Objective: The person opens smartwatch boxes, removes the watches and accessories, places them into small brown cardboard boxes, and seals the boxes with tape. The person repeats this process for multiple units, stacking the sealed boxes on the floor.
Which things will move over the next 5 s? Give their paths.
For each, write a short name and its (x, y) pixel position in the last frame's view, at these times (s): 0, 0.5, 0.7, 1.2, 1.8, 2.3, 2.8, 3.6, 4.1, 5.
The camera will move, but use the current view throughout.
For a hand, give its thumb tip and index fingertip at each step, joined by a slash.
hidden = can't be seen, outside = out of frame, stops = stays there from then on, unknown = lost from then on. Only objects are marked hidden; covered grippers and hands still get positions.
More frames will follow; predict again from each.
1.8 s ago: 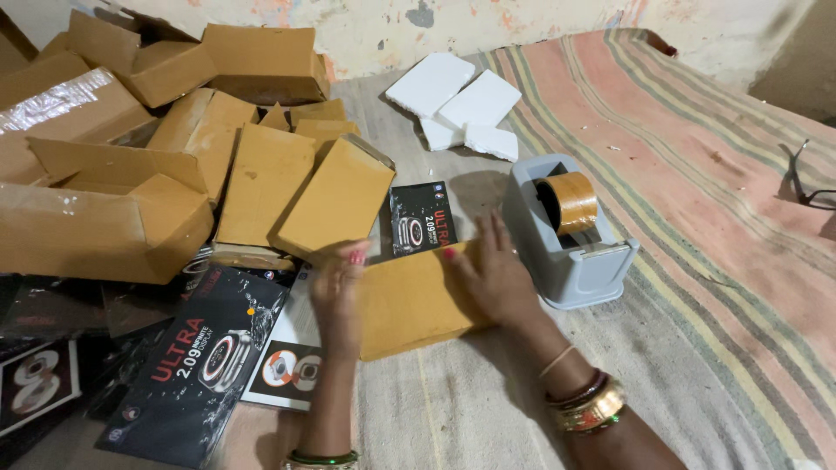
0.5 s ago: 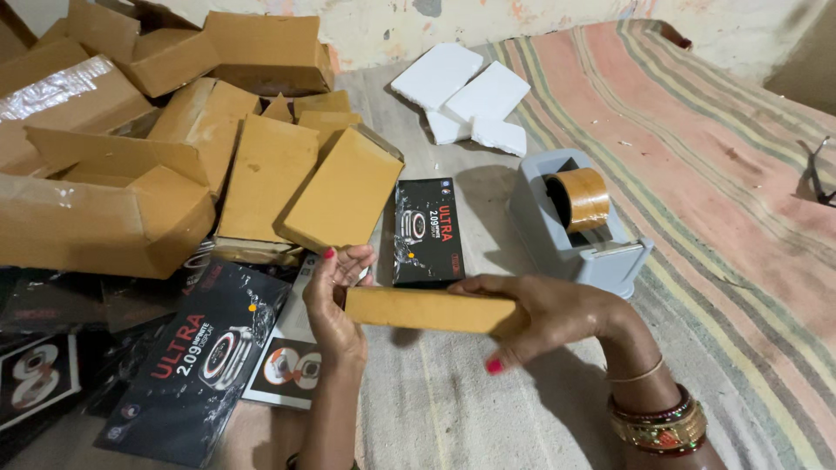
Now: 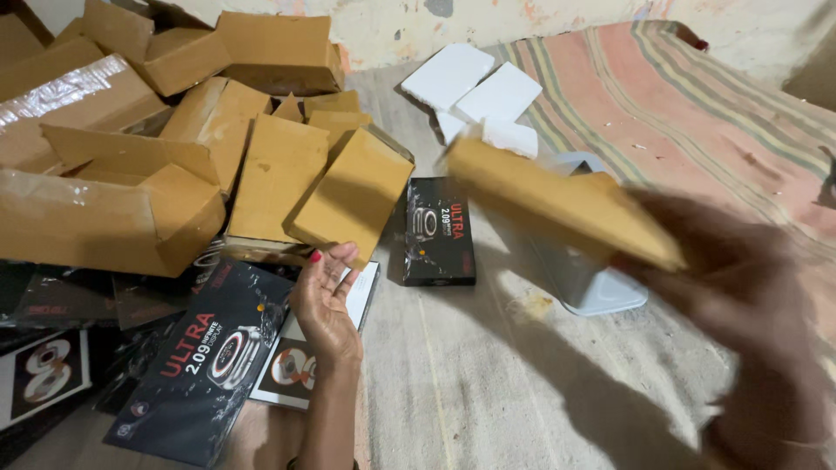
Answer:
sealed brown cardboard box: (562, 202) (689, 170) stops
black smartwatch box lid: (439, 231) (439, 231) (439, 231) (448, 229) (459, 264) (462, 265) (438, 271) (443, 247) (500, 214) (490, 242)
white plastic watch tray: hidden hidden hidden hidden hidden (441, 281) (427, 293) (415, 292) (441, 288) (404, 263)
orange watch strap: hidden hidden hidden hidden hidden hidden hidden (462, 306) (467, 294) (448, 316)
white charging cable: hidden hidden hidden hidden hidden hidden hidden (427, 308) (445, 308) (440, 357)
smartwatch body: hidden hidden hidden hidden hidden hidden hidden (369, 236) (409, 236) (488, 251)
white paper leaflet: hidden hidden hidden hidden hidden hidden hidden hidden (485, 280) (489, 303)
left hand: (309, 261)/(339, 249) (355, 260)/(344, 251) (354, 260)/(323, 246) (396, 272)/(381, 257) (438, 280)/(448, 270) (437, 284)/(445, 280) (416, 269)/(437, 266) (424, 285)/(420, 258) (423, 283)/(406, 260) (398, 299)/(374, 250)
right hand: (638, 269)/(636, 207) (618, 183)/(638, 155) (469, 269)/(484, 237) (429, 288)/(483, 241) (483, 304)/(473, 271) (483, 305)/(472, 272) (474, 314)/(450, 272) (491, 288)/(459, 255) (507, 266)/(512, 235) (499, 294)/(505, 249)

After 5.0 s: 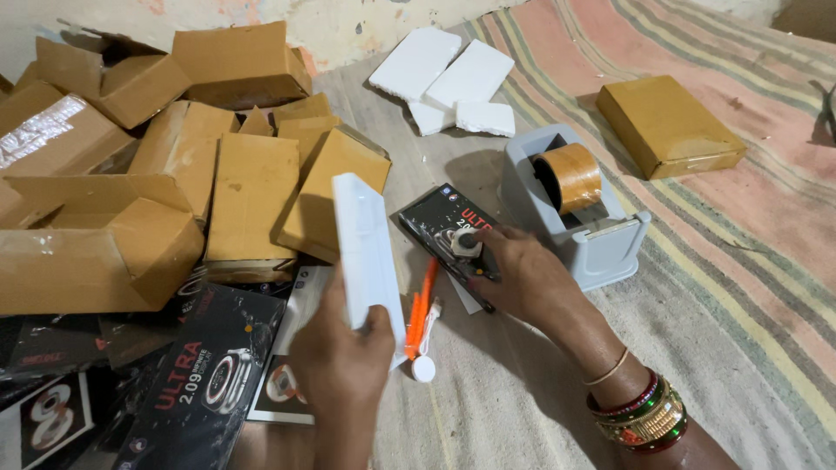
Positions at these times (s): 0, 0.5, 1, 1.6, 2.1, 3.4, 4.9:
black smartwatch box lid: (451, 235) (428, 248) stops
white plastic watch tray: (370, 268) (357, 338) (351, 348) (407, 303) (400, 298) (387, 296) (382, 296)
orange watch strap: (419, 311) (419, 311) (401, 331) (399, 299) (383, 327) (366, 310) (379, 321)
white charging cable: (427, 346) (427, 346) (427, 346) hidden hidden hidden (417, 302)
left hand: (369, 305)/(336, 259) (324, 350)/(329, 316) (326, 334)/(317, 336) (363, 298)/(378, 292) (357, 298)/(374, 291) (351, 299)/(371, 290) (341, 301)/(358, 289)
right hand: (474, 284)/(475, 238) (415, 335)/(394, 314) (429, 311)/(413, 303) (417, 288)/(417, 255) (395, 317)/(401, 297) (384, 336)/(380, 314) (429, 262)/(424, 253)

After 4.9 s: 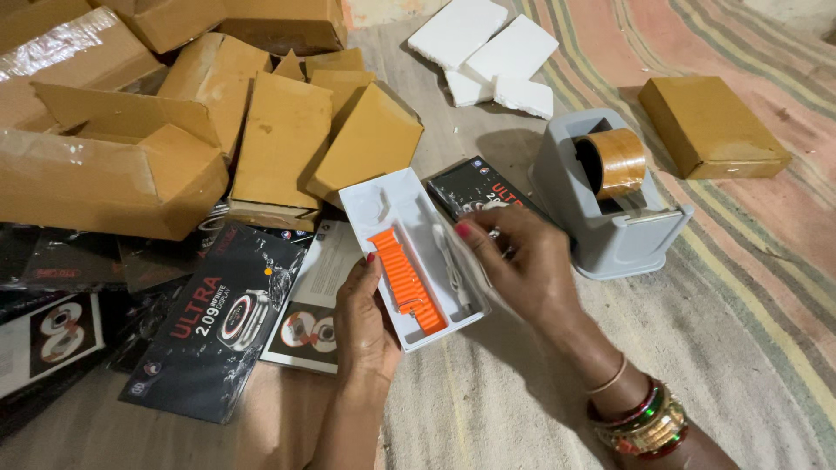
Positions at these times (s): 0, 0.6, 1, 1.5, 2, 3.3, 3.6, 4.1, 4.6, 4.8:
white plastic watch tray: (411, 258) (407, 258) (417, 259) (423, 265) (451, 284) (472, 349) (466, 346) (455, 335) (370, 265) (383, 269)
orange watch strap: (408, 282) (399, 281) (407, 283) (410, 289) (431, 308) (453, 351) (451, 349) (442, 341) (357, 287) (369, 291)
white charging cable: (451, 268) (437, 269) (448, 275) (451, 283) (479, 318) (493, 385) (490, 380) (482, 369) (399, 282) (411, 287)
smartwatch body: hidden (482, 218) (497, 214) (558, 222) (520, 217) (496, 257) (491, 270) (472, 251) (338, 202) (355, 204)
left hand: (370, 258)/(387, 248) (363, 256)/(380, 248) (375, 256)/(394, 249) (382, 260)/(398, 254) (414, 272)/(427, 272) (452, 310)/(468, 299) (450, 306)/(463, 298) (433, 295)/(449, 287) (329, 259)/(339, 247) (339, 259)/(353, 248)
right hand: (470, 228)/(465, 220) (475, 261)/(477, 217) (514, 195)/(494, 203) (634, 165)/(530, 164) (522, 194)/(508, 224) (486, 283)/(485, 241) (481, 292)/(466, 275) (473, 262)/(475, 231) (484, 285)/(483, 268) (478, 295)/(484, 262)

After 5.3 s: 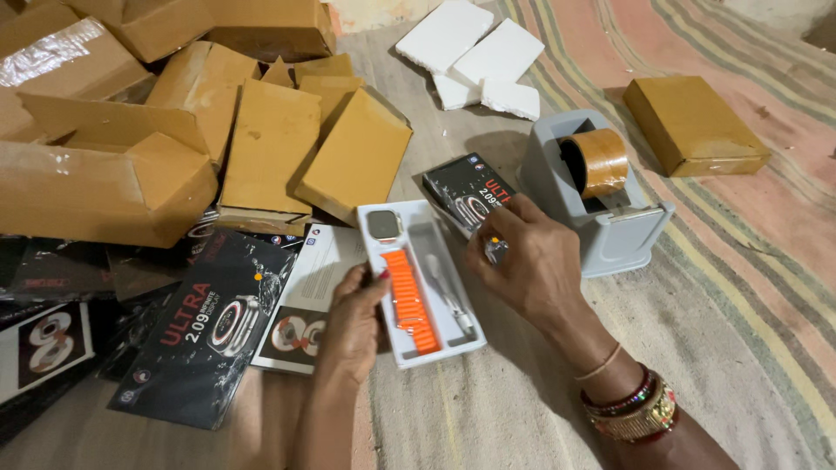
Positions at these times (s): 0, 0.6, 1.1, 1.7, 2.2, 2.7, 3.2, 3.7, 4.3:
black smartwatch box lid: (474, 198) (475, 202) (459, 208) (432, 270) (446, 280) (478, 260) (494, 268) (537, 215) (490, 149)
white plastic watch tray: (421, 283) (437, 287) (439, 288) hidden hidden hidden hidden hidden hidden
orange watch strap: (409, 302) (428, 329) (435, 329) hidden hidden hidden hidden hidden hidden
white charging cable: (451, 296) (465, 298) (470, 296) hidden hidden hidden hidden hidden hidden
smartwatch body: (383, 225) (405, 231) (401, 232) hidden hidden hidden hidden hidden hidden
white paper leaflet: (451, 261) (430, 281) (434, 280) hidden hidden hidden hidden hidden hidden
small brown cardboard box: (353, 157) (353, 157) (353, 157) (353, 157) (353, 157) (353, 157) (371, 144) (317, 279) (330, 291)
left hand: (393, 276)/(392, 270) (395, 277)/(404, 273) (388, 269)/(406, 268) (403, 270)/(417, 267) (417, 287)/(412, 264) (448, 299)/(447, 278) (404, 221)/(337, 136) (293, 356)/(274, 250) (403, 239)/(377, 210)
right hand: (478, 237)/(483, 238) (478, 237)/(500, 208) (458, 257)/(489, 217) (415, 363)/(445, 269) (446, 305)/(468, 225) (489, 233)/(491, 226) (500, 218)/(499, 215) (552, 178)/(546, 169) (517, 137)/(519, 132)

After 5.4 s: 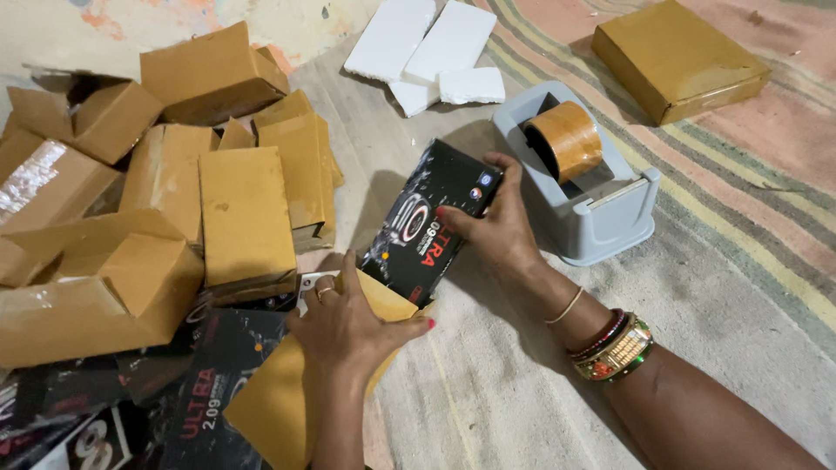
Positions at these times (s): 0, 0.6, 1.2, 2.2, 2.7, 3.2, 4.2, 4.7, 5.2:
black smartwatch box lid: (428, 225) (394, 251) (346, 289) hidden hidden hidden hidden hidden hidden
small brown cardboard box: (320, 372) (316, 367) (338, 358) (364, 398) (342, 411) (361, 409) (364, 312) stops
strip of clear tape: hidden hidden hidden hidden hidden hidden (600, 176) (607, 226) (616, 217)
left hand: (428, 327)/(345, 253) (412, 324)/(310, 241) (421, 314)/(254, 267) (335, 301)/(305, 273) (308, 311)/(312, 302) (348, 327)/(333, 309) (329, 305)/(286, 306) (325, 303)/(281, 293) (330, 303)/(287, 291)
right hand: (440, 211)/(484, 155) (397, 271)/(402, 277) (429, 278)/(393, 218) (378, 304)/(374, 289) (343, 386)/(336, 333) (421, 326)/(406, 285) (636, 162)/(620, 157) (623, 231)/(626, 229) (624, 237)/(626, 233)

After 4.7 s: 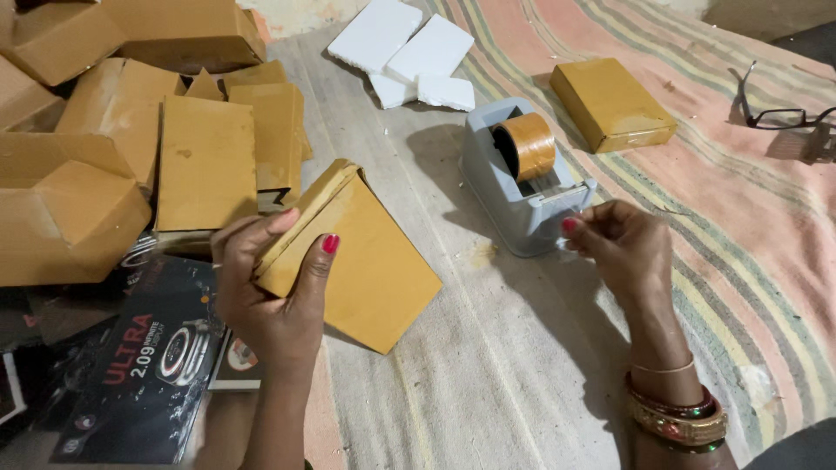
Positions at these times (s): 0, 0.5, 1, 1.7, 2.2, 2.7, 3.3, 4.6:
small brown cardboard box: (353, 257) (351, 257) (357, 258) (368, 265) (368, 260) (371, 266) (377, 265) (400, 205)
strip of clear tape: (564, 215) (570, 210) (572, 221) (373, 226) (354, 214) hidden hidden hidden
left hand: (332, 236)/(291, 219) (334, 239)/(296, 219) (339, 237)/(300, 215) (358, 253)/(325, 220) (357, 246)/(318, 207) (361, 249)/(323, 212) (366, 246)/(323, 196) (272, 239)/(263, 200)
right hand: (577, 220)/(578, 219) (575, 227)/(575, 226) (581, 227)/(593, 231) (395, 240)/(394, 221) (359, 218)/(427, 127) (334, 238)/(313, 209) (348, 233)/(331, 211) (375, 293)/(368, 238)

